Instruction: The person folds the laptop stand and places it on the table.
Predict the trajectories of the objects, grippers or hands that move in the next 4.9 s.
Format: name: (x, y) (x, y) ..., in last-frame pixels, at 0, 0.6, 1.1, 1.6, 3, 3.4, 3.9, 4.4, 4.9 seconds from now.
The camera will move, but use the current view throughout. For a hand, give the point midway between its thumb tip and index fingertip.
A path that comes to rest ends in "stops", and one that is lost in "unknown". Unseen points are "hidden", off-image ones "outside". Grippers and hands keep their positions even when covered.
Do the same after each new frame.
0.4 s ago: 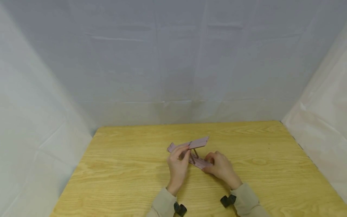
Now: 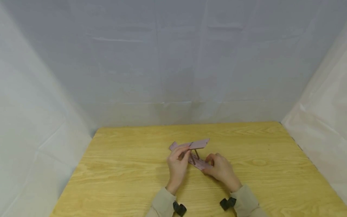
left hand: (186, 148) (185, 146) (183, 146) (183, 145) (185, 143) (183, 142) (183, 143) (183, 143) (178, 142)
right hand: (199, 164) (198, 165) (194, 167) (193, 167) (189, 166) (187, 167) (187, 168) (190, 164) (195, 154)

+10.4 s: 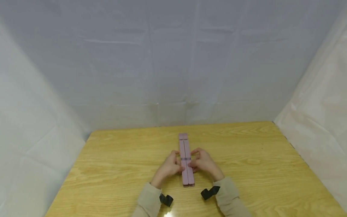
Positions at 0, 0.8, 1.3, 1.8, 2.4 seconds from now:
left hand: (177, 159) (181, 164) stops

